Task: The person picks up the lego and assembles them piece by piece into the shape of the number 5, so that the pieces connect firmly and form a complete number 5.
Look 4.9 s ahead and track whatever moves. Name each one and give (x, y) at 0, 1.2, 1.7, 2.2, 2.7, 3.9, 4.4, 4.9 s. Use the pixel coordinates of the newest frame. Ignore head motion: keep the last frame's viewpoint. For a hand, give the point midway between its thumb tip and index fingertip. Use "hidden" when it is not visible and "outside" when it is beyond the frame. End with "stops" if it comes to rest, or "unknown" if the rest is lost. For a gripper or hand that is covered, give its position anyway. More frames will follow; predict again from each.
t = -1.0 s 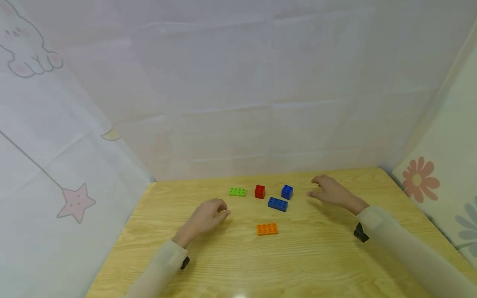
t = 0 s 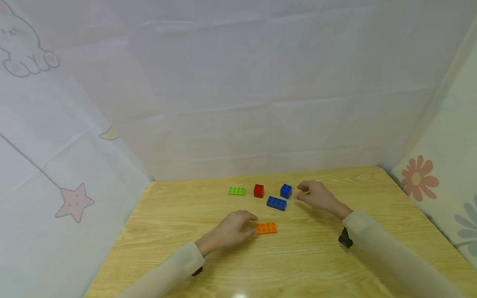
blue square lego brick: (285, 191) (285, 190) (286, 190) (286, 189) (282, 193) (277, 214) (273, 221) (272, 223)
right hand: (290, 192) (282, 191) (282, 192) (282, 189) (279, 192) (274, 213) (270, 220) (269, 222)

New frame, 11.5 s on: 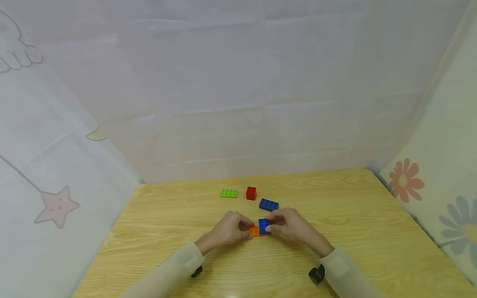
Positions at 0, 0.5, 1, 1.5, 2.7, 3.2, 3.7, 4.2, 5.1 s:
right hand: (260, 225) (260, 225) (260, 224) (268, 208) stops

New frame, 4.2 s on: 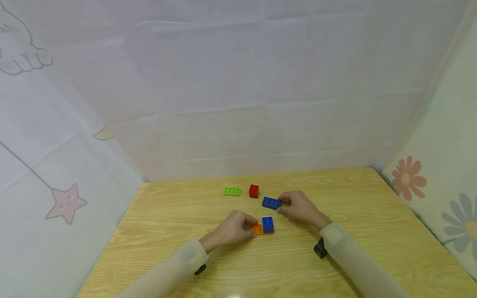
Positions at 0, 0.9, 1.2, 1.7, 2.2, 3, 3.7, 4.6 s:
long blue lego brick: (272, 204) (274, 204) (274, 205) (274, 203) (272, 204) (265, 213) (263, 218) (262, 219)
right hand: (271, 206) (273, 205) (273, 205) (275, 204) (274, 205) (267, 213) (264, 217) (263, 218)

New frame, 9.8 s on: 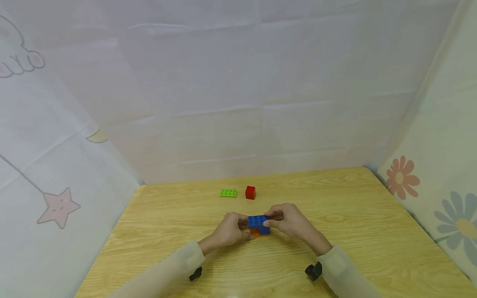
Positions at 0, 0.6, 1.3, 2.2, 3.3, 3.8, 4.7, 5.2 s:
left hand: (250, 232) (250, 232) (251, 232) (242, 224) (237, 193) (239, 189) (244, 189) (245, 191)

